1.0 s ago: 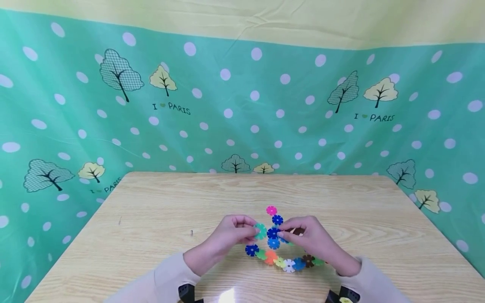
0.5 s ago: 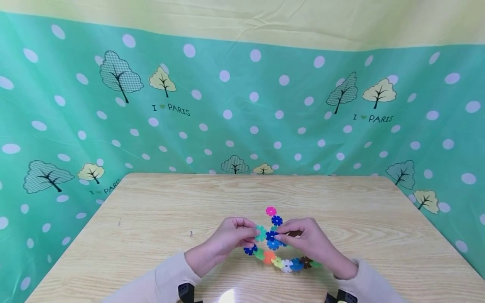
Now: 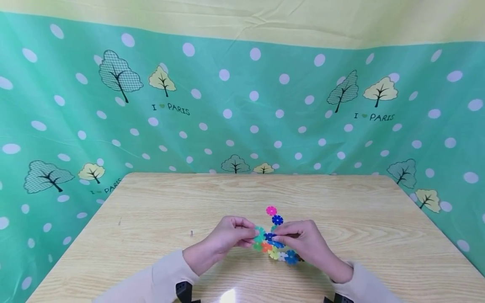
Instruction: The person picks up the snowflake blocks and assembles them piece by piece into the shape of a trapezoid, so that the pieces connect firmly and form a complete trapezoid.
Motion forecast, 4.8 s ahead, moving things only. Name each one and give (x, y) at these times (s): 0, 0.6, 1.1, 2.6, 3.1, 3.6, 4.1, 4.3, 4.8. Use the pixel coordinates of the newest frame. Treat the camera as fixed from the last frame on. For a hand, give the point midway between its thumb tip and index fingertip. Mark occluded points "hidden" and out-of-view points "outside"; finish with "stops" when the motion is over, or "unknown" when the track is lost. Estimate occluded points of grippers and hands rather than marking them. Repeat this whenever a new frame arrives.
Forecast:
multicolored snowflake block assembly: (283, 255) (282, 263) (294, 274) (295, 279) (281, 278) (271, 276) (270, 275) (269, 274) (263, 276)
mint green snowflake block: (260, 233) (261, 238) (279, 235) (285, 230) (276, 229) (267, 228) (268, 230) stops
light blue snowflake block: (276, 244) (276, 244) (276, 244) (262, 240) (252, 226) (259, 220) (262, 220) (263, 220) (266, 223)
left hand: (256, 234) (254, 235) (254, 227) (262, 242) (252, 224) (259, 215) (263, 216) (263, 216) (266, 219)
right hand: (270, 238) (270, 241) (284, 238) (289, 237) (278, 237) (271, 237) (270, 235) (269, 233) (264, 233)

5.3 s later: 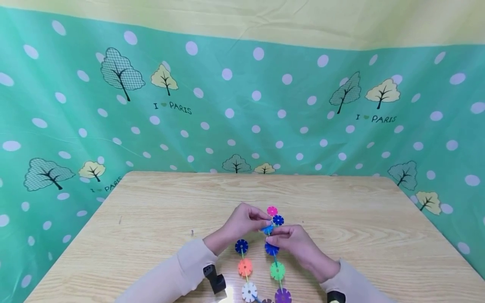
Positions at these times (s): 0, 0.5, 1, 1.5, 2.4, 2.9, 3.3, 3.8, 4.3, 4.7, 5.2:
multicolored snowflake block assembly: (262, 279) (268, 283) (273, 282) (274, 282) (263, 281) (258, 281) (253, 282) stops
mint green snowflake block: (274, 237) (279, 243) (288, 247) (291, 250) (283, 253) (278, 254) (274, 256) (274, 259) stops
light blue snowflake block: (268, 230) (277, 233) (286, 235) (289, 239) (285, 243) (281, 244) (278, 245) (277, 248) (278, 248) stops
pink snowflake block: (272, 211) (272, 211) (272, 211) (272, 211) (256, 218) (259, 232) (262, 245) (267, 251) (269, 251) stops
left hand: (269, 224) (267, 220) (267, 209) (269, 212) (254, 219) (254, 235) (258, 250) (263, 257) (266, 258) (268, 260) (259, 232)
right hand: (264, 237) (275, 237) (283, 236) (286, 240) (283, 242) (280, 243) (276, 244) (276, 247) stops

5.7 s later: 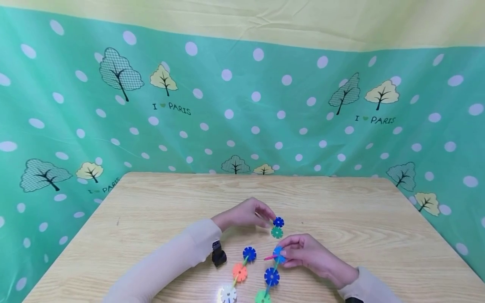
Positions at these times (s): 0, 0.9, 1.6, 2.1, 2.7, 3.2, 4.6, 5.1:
light blue snowflake block: (280, 254) (281, 258) (280, 258) (277, 256) (278, 256) (278, 256) (285, 266) (289, 268)
green snowflake block: (277, 232) (271, 233) (253, 234) (253, 248) (254, 257) (258, 257) (265, 258) (268, 257)
left hand: (270, 225) (271, 237) (251, 234) (250, 248) (250, 260) (254, 257) (261, 256) (260, 245)
right hand: (277, 253) (278, 257) (277, 258) (276, 256) (277, 256) (277, 256) (268, 256) (270, 260)

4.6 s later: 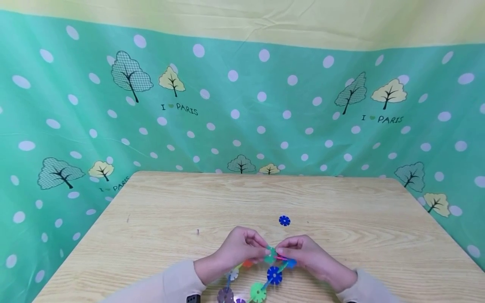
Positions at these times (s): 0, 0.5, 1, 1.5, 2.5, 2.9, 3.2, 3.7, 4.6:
multicolored snowflake block assembly: (251, 282) (253, 276) (256, 274) (257, 275) (262, 271) (261, 270) (260, 271) (261, 273) (260, 276)
mint green snowflake block: (283, 268) (285, 269) (287, 269) (288, 269) (293, 265) (292, 263) (292, 264) (293, 266) (291, 271)
light blue snowflake block: (290, 263) (294, 266) (296, 266) (297, 264) (302, 262) (301, 259) (301, 261) (302, 263) (300, 267)
pink snowflake block: (282, 258) (284, 258) (286, 258) (287, 257) (292, 254) (291, 252) (291, 253) (292, 255) (290, 260)
green snowflake block: (270, 255) (273, 255) (275, 255) (276, 254) (281, 250) (280, 249) (279, 251) (280, 251) (280, 256)
dark blue snowflake block: (284, 221) (284, 221) (284, 221) (285, 219) (265, 222) (265, 235) (266, 243) (269, 246) (272, 250)
left hand: (266, 253) (265, 242) (274, 219) (285, 221) (264, 225) (262, 240) (264, 249) (267, 251) (271, 255)
right hand: (274, 254) (275, 257) (278, 256) (279, 256) (283, 251) (284, 250) (284, 251) (285, 253) (280, 257)

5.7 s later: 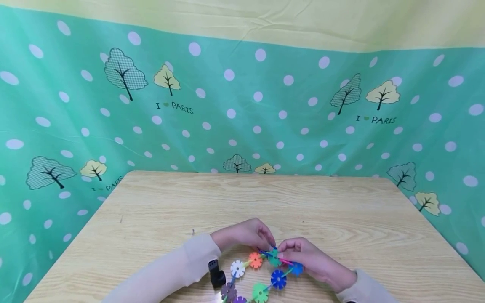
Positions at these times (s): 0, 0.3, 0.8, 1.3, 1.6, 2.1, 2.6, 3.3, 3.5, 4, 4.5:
multicolored snowflake block assembly: (255, 277) (254, 278) (255, 273) (257, 274) (257, 275) (258, 275) (259, 273) (259, 274) (258, 273) (257, 262) (263, 243)
mint green snowflake block: (287, 273) (288, 275) (291, 271) (293, 269) (293, 269) (294, 269) (294, 267) (294, 267) (293, 267) (291, 263) (294, 251)
light blue snowflake block: (297, 269) (297, 272) (300, 269) (302, 267) (302, 266) (302, 266) (301, 266) (301, 266) (301, 266) (299, 263) (303, 253)
pink snowflake block: (286, 262) (288, 265) (291, 261) (293, 259) (293, 258) (293, 258) (292, 257) (292, 259) (292, 258) (291, 253) (296, 241)
green snowflake block: (275, 258) (276, 263) (280, 256) (281, 254) (281, 254) (282, 254) (281, 253) (281, 254) (281, 254) (282, 248) (288, 237)
dark blue snowflake block: (265, 252) (265, 256) (270, 249) (272, 248) (273, 247) (274, 247) (274, 247) (274, 250) (274, 250) (275, 241) (283, 229)
left hand: (269, 249) (266, 250) (255, 241) (257, 241) (258, 242) (261, 242) (262, 242) (263, 245) (263, 245) (249, 220) (233, 238)
right hand: (275, 258) (274, 259) (278, 256) (280, 254) (280, 253) (280, 253) (279, 253) (279, 253) (279, 252) (281, 246) (289, 234)

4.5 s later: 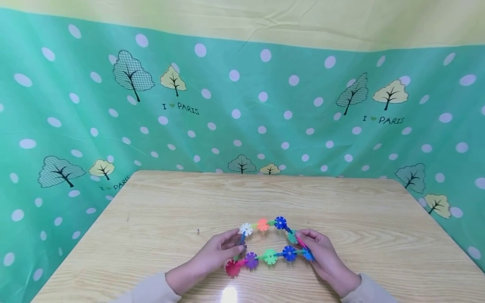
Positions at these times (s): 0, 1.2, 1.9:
multicolored snowflake block assembly: (268, 243) (268, 219) (267, 216)
mint green snowflake block: (299, 252) (296, 233) (292, 228)
light blue snowflake block: (308, 254) (304, 237) (301, 232)
pink snowflake block: (301, 242) (299, 227) (297, 221)
green snowflake block: (293, 237) (292, 220) (290, 216)
dark blue snowflake block: (288, 230) (289, 212) (287, 210)
left hand: (237, 238) (243, 220) (244, 217)
right hand: (294, 235) (293, 213) (288, 219)

